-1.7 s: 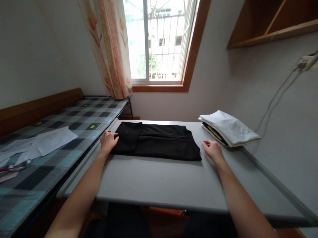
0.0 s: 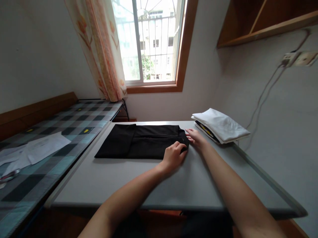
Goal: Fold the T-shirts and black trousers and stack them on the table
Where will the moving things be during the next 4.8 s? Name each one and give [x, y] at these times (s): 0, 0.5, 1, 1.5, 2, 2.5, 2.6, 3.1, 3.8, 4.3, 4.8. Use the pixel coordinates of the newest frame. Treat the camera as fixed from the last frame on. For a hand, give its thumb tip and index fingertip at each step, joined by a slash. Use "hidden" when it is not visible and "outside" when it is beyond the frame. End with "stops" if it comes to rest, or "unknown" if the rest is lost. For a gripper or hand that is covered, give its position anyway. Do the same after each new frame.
black trousers: [145, 141] [143, 141] [133, 140] [134, 141] [132, 141] [131, 140] [131, 140] [129, 140] [130, 140] [134, 142] [134, 142]
left hand: [187, 150]/[187, 147] [177, 147]/[178, 143] [134, 149]/[135, 147] [139, 151]/[140, 151] [135, 151]/[136, 151] [133, 152]/[134, 150] [136, 151]/[138, 145] [144, 150]/[144, 142] [156, 154]/[159, 154] [160, 157]/[163, 157] [158, 168]/[160, 147]
right hand: [184, 128]/[185, 130] [174, 124]/[177, 117] [141, 126]/[142, 124] [145, 123]/[148, 123] [142, 124]/[143, 123] [141, 126]/[143, 125] [140, 126]/[141, 124] [149, 143]/[147, 136] [162, 135]/[158, 132] [156, 125]/[158, 123] [154, 132]/[155, 133]

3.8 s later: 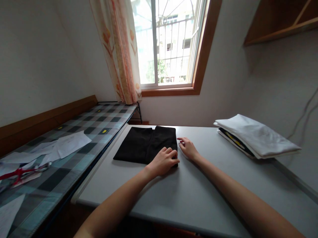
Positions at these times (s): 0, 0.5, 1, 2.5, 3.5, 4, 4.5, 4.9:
black trousers: [148, 145] [151, 147] [151, 147] [153, 148] [177, 149] [160, 150] [158, 146] [156, 148]
left hand: [176, 163]/[179, 163] [181, 166]/[184, 166] [178, 178]/[180, 155] [153, 144]/[151, 137] [178, 162]/[182, 156] [150, 135]/[161, 139] [153, 144]/[152, 140] [151, 144]/[147, 139]
right hand: [181, 142]/[176, 138] [174, 130]/[175, 128] [172, 138]/[172, 138] [179, 146]/[174, 139] [200, 150]/[202, 149] [158, 134]/[156, 130] [171, 143]/[172, 137] [165, 151]/[163, 142]

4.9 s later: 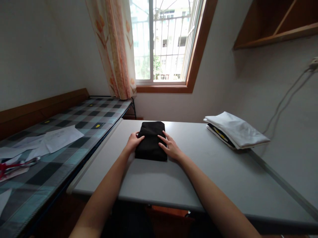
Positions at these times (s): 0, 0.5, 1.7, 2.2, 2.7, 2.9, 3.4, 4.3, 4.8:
black trousers: [152, 141] [152, 141] [155, 141] [153, 142] [154, 141] [155, 141] [167, 140] [191, 149] [218, 132]
left hand: [147, 137]/[143, 132] [147, 138]/[143, 130] [157, 147]/[152, 135] [146, 141]/[142, 136] [147, 141]/[146, 134] [148, 144]/[147, 135] [174, 148]/[166, 144] [173, 142]/[166, 139] [190, 127]/[185, 119]
right hand: [159, 144]/[158, 136] [158, 146]/[158, 138] [153, 132]/[154, 127] [157, 129]/[158, 125] [166, 137]/[165, 135] [169, 144]/[173, 151] [184, 140]/[186, 142] [210, 150]/[210, 144] [248, 132]/[248, 123]

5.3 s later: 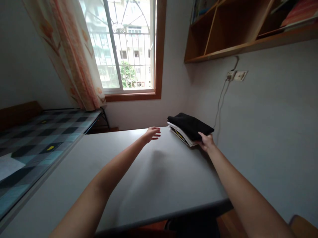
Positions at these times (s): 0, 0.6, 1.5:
left hand: [161, 129]/[160, 129] [123, 146]/[125, 144] [123, 157]/[121, 147]
right hand: [196, 131]/[203, 128] [193, 132]/[191, 130] [150, 148]/[155, 141]

